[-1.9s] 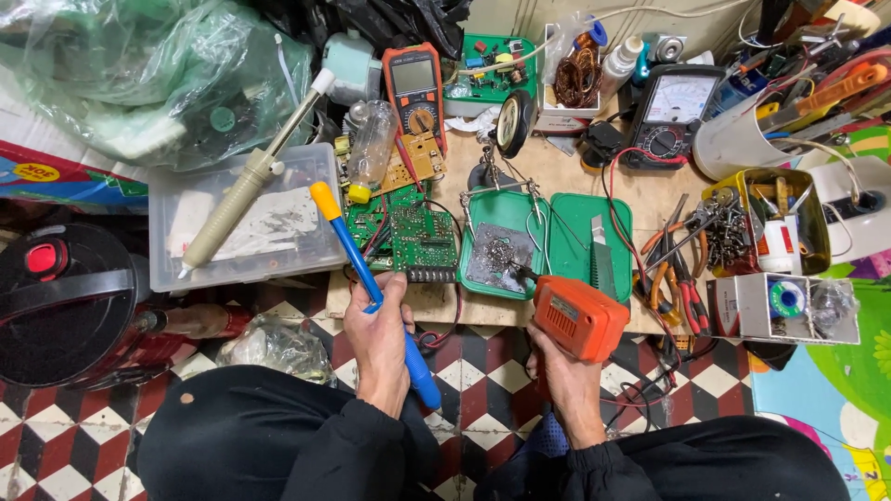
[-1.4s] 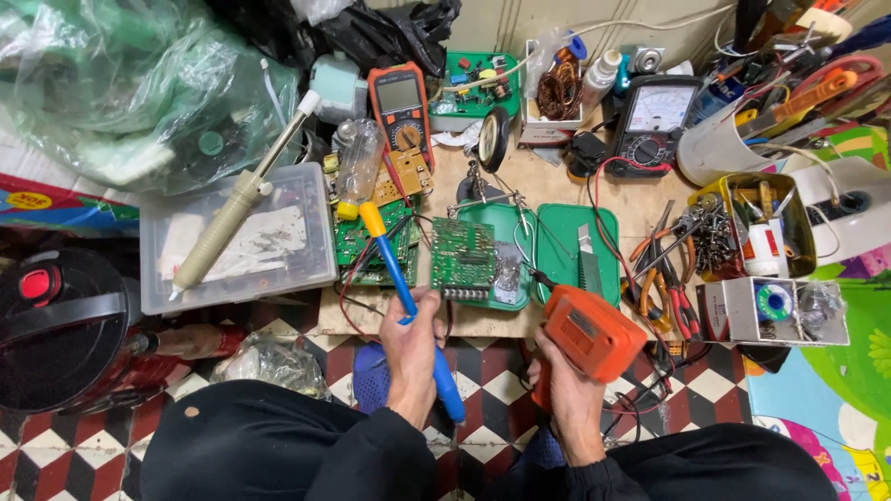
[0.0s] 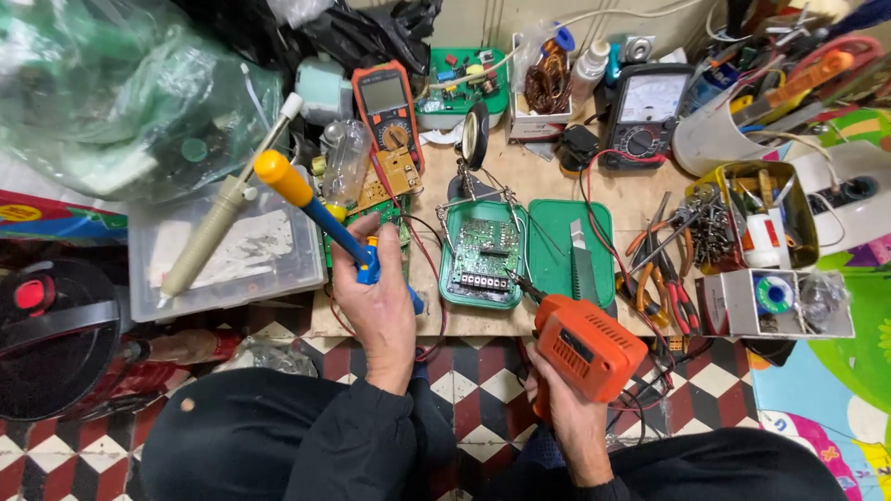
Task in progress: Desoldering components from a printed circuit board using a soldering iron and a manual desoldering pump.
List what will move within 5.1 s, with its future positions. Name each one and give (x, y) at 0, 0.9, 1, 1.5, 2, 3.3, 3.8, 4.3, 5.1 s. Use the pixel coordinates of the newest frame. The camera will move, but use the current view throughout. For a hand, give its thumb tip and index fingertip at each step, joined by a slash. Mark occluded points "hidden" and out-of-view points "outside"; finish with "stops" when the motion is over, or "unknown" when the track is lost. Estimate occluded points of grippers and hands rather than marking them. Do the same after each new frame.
blue and yellow desoldering pump: (359, 256) (399, 228) (406, 230) (420, 238) (417, 244) (415, 249) (407, 249) (403, 248) (411, 250)
orange soldering gun: (588, 348) (558, 337) (558, 337) (567, 340) (577, 345) (578, 347) (586, 345) (580, 350) (571, 347)
left hand: (391, 235)/(377, 221) (432, 206)/(412, 196) (441, 209)/(416, 194) (459, 221)/(440, 213) (453, 216)/(437, 218) (452, 230)/(437, 225) (443, 226)/(430, 221) (437, 225)/(423, 223) (447, 228)/(433, 226)
right hand: (537, 356)/(567, 323) (515, 347)/(536, 308) (514, 348)/(537, 307) (524, 352)/(545, 315) (528, 356)/(557, 320) (533, 361)/(560, 325) (538, 354)/(571, 322) (534, 360)/(568, 326) (528, 363)/(554, 327)

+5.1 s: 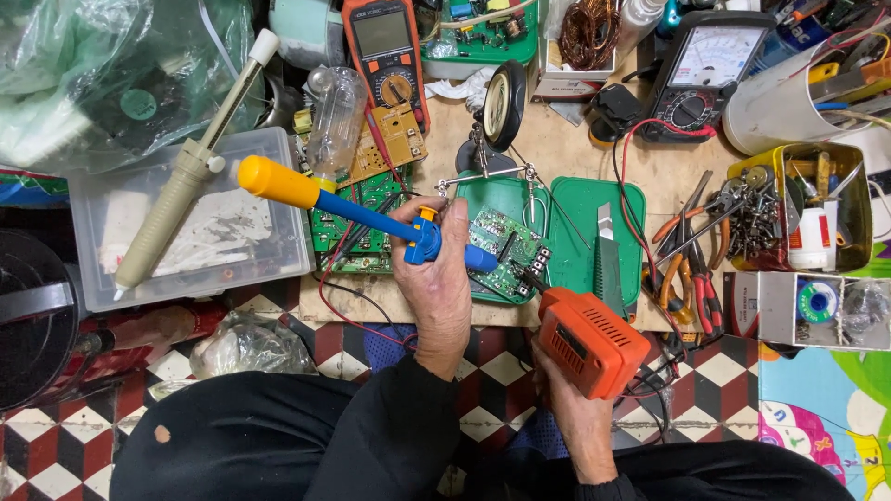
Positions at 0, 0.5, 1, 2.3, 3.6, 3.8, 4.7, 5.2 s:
blue and yellow desoldering pump: (415, 237) (418, 236) (420, 236) (448, 204) (488, 294) (502, 279) (464, 278) (463, 280)
orange soldering gun: (590, 341) (587, 341) (595, 329) (589, 321) (591, 315) (596, 308) (607, 322) (589, 323)
left hand: (462, 211)/(444, 207) (461, 210)/(441, 206) (467, 212)/(448, 210) (496, 184)/(473, 178) (520, 303)/(491, 291) (528, 287)/(501, 272) (487, 282)/(464, 265) (486, 282)/(463, 268)
right hand: (540, 356)/(571, 316) (546, 354)/(561, 316) (549, 350)/(569, 305) (543, 337)/(562, 303) (547, 331)/(543, 336) (552, 328)/(547, 337) (559, 337)/(557, 339) (542, 338)/(563, 307)

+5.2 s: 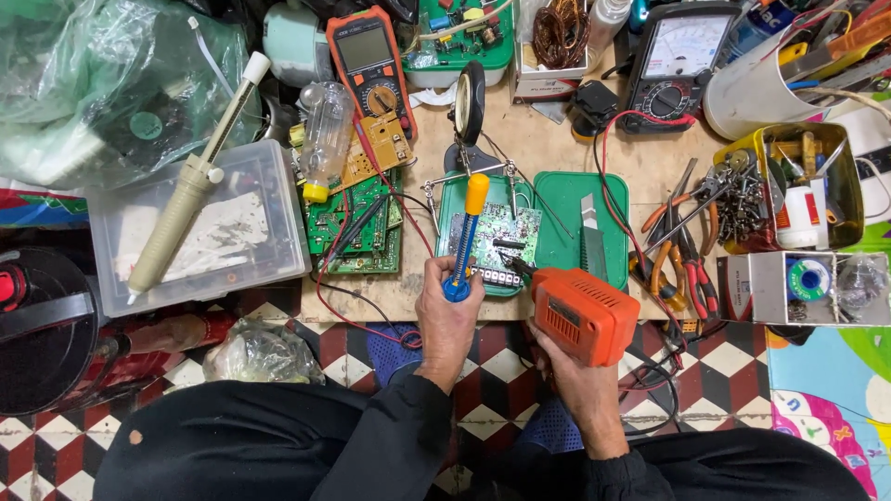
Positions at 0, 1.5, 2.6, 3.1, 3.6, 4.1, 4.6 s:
blue and yellow desoldering pump: (458, 280) (460, 282) (355, 190) (381, 202) (386, 204) (394, 202) (403, 203)
left hand: (480, 280)/(458, 268) (480, 282)/(461, 270) (378, 151)/(376, 155) (413, 169)/(401, 178) (418, 172)/(403, 180) (426, 170)/(412, 177) (442, 174)/(424, 184)

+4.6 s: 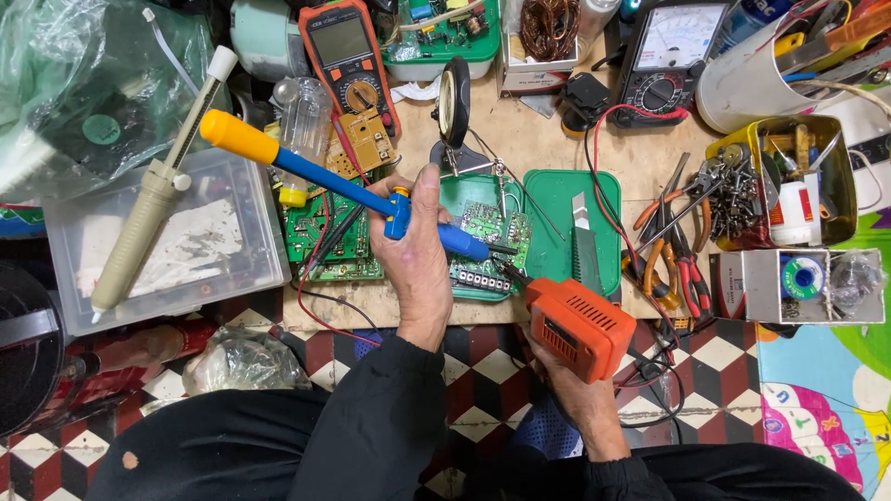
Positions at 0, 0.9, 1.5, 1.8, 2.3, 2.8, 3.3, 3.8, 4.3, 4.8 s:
blue and yellow desoldering pump: (390, 210) (318, 216) (314, 225) (318, 227) (305, 238) (169, 321) (250, 300) (324, 269) (445, 274) (414, 287)
orange soldering gun: (578, 327) (613, 333) (614, 344) (613, 344) (609, 341) (590, 311) (622, 352) (613, 343) (623, 362) (639, 363)
left hand: (432, 179)/(412, 189) (355, 177)/(320, 171) (329, 187)/(332, 187) (329, 191)/(339, 193) (318, 199)/(321, 200) (170, 276)/(190, 271) (251, 256)/(274, 258) (361, 239)/(348, 233) (480, 274)/(445, 269) (451, 274)/(439, 264)
right hand: (536, 345)/(552, 307) (553, 339)/(592, 304) (552, 341)/(581, 306) (551, 344)/(584, 306) (549, 345)/(592, 299) (523, 332)/(546, 290) (547, 364)/(566, 341) (550, 359)/(550, 348) (558, 372)/(560, 356) (571, 366)/(574, 356)

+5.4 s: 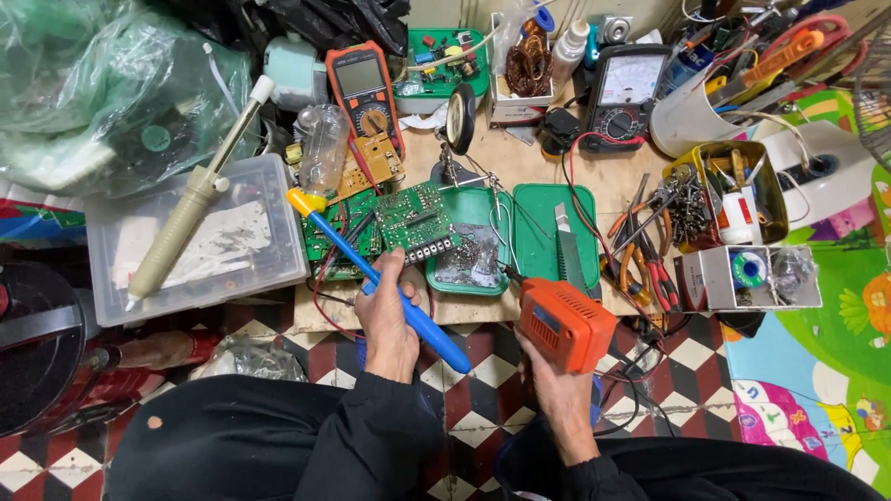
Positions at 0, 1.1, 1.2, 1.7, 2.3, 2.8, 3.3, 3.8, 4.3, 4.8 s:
blue and yellow desoldering pump: (379, 284) (376, 284) (375, 285) (424, 282) (421, 274) (434, 279) stops
orange soldering gun: (565, 323) (536, 308) (536, 308) (590, 321) (561, 322) (568, 316) (565, 320) (557, 318) stops
green circuit board with black terminal strip: (416, 221) (405, 228) (405, 228) (471, 251) (470, 246) (474, 249) stops
left hand: (395, 254)/(391, 259) (395, 259)/(388, 262) (396, 259)/(389, 261) (449, 275)/(442, 265) (446, 267)/(437, 263) (465, 275)/(435, 266) (464, 276)/(435, 266) (461, 277)/(441, 263) stops
right hand: (522, 340)/(545, 306) (498, 329)/(523, 294) (498, 329)/(523, 294) (535, 333)/(544, 321) (518, 340)/(536, 304) (526, 335)/(542, 303) (530, 344)/(546, 304) (523, 340)/(536, 301) stops

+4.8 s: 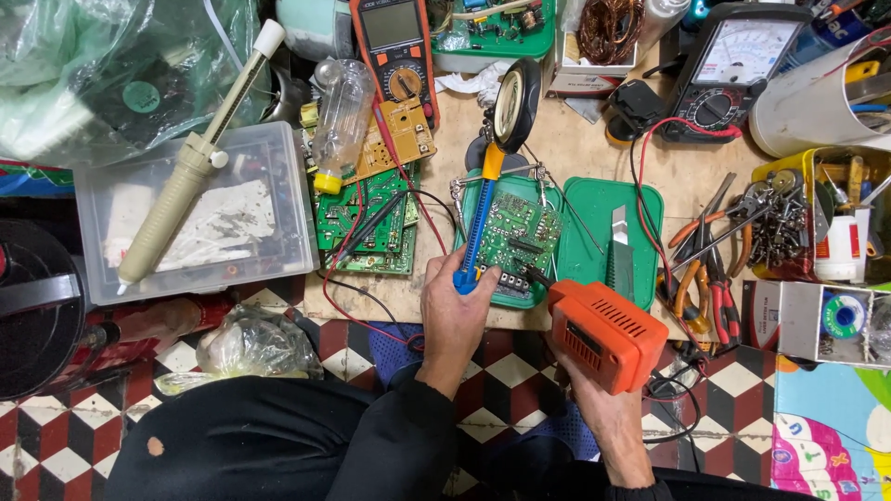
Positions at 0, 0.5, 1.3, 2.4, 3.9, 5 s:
blue and yellow desoldering pump: (466, 274) (466, 274) (468, 274) (473, 275) (474, 272) (459, 243)
orange soldering gun: (604, 334) (605, 332) (601, 334) (610, 323) (626, 312) outside
green circuit board with black terminal strip: (518, 242) (516, 243) (518, 241) (520, 243) (523, 240) (515, 217)
left hand: (496, 274)/(473, 252) (496, 273)/(473, 251) (495, 274)/(475, 250) (494, 275)/(473, 248) (495, 272)/(475, 246) (495, 248)/(465, 245)
right hand: (558, 351)/(580, 305) (557, 351)/(581, 304) (558, 354)/(574, 310) (569, 352)/(583, 304) (579, 343)/(601, 295) outside

